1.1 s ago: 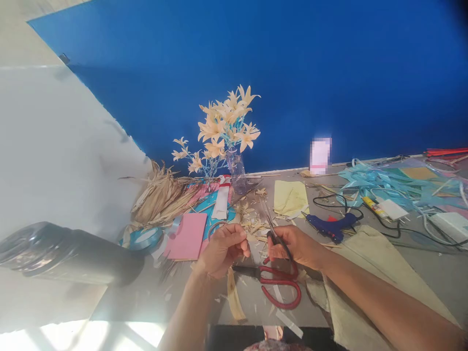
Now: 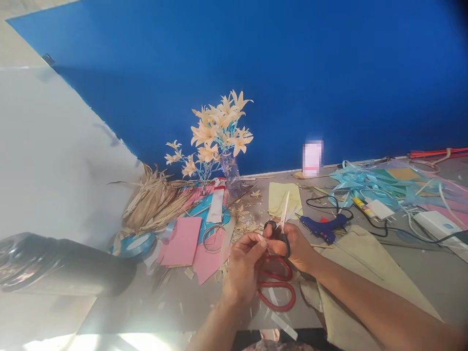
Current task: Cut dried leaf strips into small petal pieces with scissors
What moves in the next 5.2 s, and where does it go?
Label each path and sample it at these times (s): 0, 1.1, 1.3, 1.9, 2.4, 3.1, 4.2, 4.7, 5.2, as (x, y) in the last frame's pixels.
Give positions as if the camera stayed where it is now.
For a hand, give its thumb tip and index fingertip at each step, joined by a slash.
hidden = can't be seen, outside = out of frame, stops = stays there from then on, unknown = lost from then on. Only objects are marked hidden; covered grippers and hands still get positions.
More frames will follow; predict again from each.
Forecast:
black-handled scissors: (280, 229) (265, 248) (263, 252) (263, 253) (263, 254) (262, 256) stops
small dried leaf piece: (263, 237) (244, 235) (244, 234) (244, 235) (244, 238) (243, 240) stops
left hand: (267, 242)/(262, 246) (247, 238)/(245, 242) (247, 238)/(245, 243) (246, 240)/(244, 244) (245, 241)/(243, 245) (244, 244)/(242, 247) (245, 247)/(242, 249) stops

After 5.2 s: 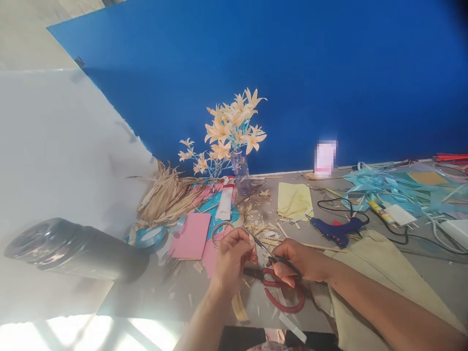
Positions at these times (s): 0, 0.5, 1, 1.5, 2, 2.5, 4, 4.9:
black-handled scissors: (271, 256) (271, 256) (271, 256) (271, 256) (271, 255) (271, 257) (310, 207) (273, 237)
left hand: (254, 244)/(248, 246) (255, 244)/(248, 244) (254, 243)/(248, 244) (253, 243)/(247, 245) (255, 242)/(249, 245) (256, 244)/(250, 247) (265, 197)/(261, 203) (272, 233)/(275, 222)
right hand: (272, 270)/(290, 284) (273, 268)/(290, 284) (273, 269)/(291, 284) (272, 270)/(291, 285) (272, 267)/(290, 283) (272, 270)/(290, 284) (292, 217)/(294, 216) (276, 246)/(284, 249)

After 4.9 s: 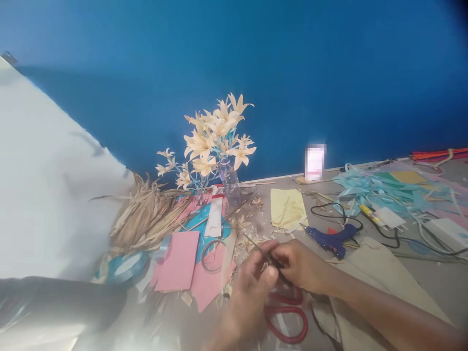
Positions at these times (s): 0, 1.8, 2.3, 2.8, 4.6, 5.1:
black-handled scissors: (271, 259) (270, 254) (272, 250) (264, 257) (277, 237) (278, 235)
right hand: (275, 269)/(283, 273) (266, 272)/(280, 269) (264, 264)/(280, 264) (273, 272)/(278, 275) (268, 264)/(272, 250) (270, 263)/(274, 251)

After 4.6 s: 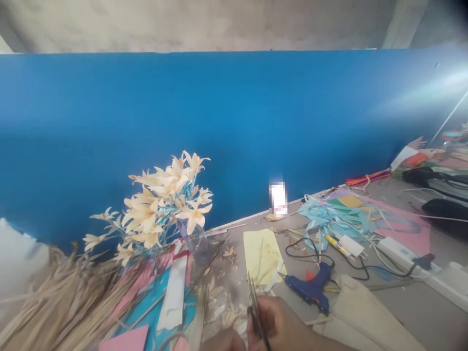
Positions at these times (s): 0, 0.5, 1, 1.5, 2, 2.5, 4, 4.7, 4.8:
black-handled scissors: (255, 309) (256, 307) (259, 302) (263, 289) (263, 292) (267, 293) (266, 310) outside outside
small dried leaf piece: hidden hidden hidden (249, 322) (249, 322) (250, 338) (252, 348) (227, 331) (227, 332)
right hand: outside/(252, 334) outside/(255, 334) (249, 341)/(256, 324) (251, 320)/(257, 308) (253, 326)/(255, 308) (264, 323)/(261, 315) outside/(258, 335) outside outside

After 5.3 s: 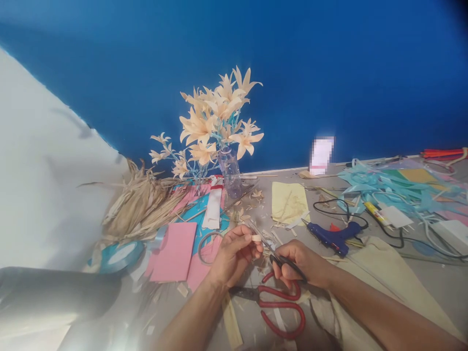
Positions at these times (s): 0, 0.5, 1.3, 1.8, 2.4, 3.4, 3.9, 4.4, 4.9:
black-handled scissors: (276, 256) (276, 258) (282, 238) (287, 228) (268, 257) stops
small dried leaf piece: (257, 238) (255, 240) (258, 237) (270, 243) (256, 232) stops
left hand: (253, 237)/(250, 241) (252, 237)/(248, 242) (254, 236)/(250, 239) (271, 248)/(266, 253) (257, 236)/(256, 244) (256, 238)/(253, 245) stops
right hand: (282, 272)/(280, 280) (277, 275)/(287, 282) (271, 257)/(276, 255) (275, 242)/(277, 246) (271, 268)/(278, 290) (269, 272)/(281, 288) (268, 272)/(282, 289) (268, 276)/(278, 288) (264, 276)/(278, 289)

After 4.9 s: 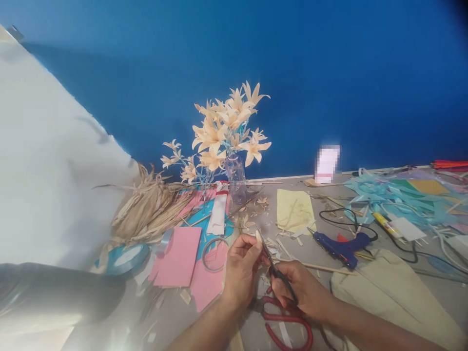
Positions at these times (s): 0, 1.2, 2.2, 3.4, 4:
black-handled scissors: (273, 268) (277, 266) (299, 248) (275, 267) (280, 273)
small dried leaf piece: (259, 237) (256, 242) (278, 258) (262, 253) (255, 247)
left hand: (261, 243)/(258, 249) (259, 247)/(255, 252) (280, 260)/(274, 260) (262, 251)/(259, 253) (258, 253)/(254, 254)
right hand: (270, 284)/(284, 299) (273, 278)/(287, 296) (280, 261)/(285, 256) (271, 282)/(288, 296) (280, 295)/(295, 300)

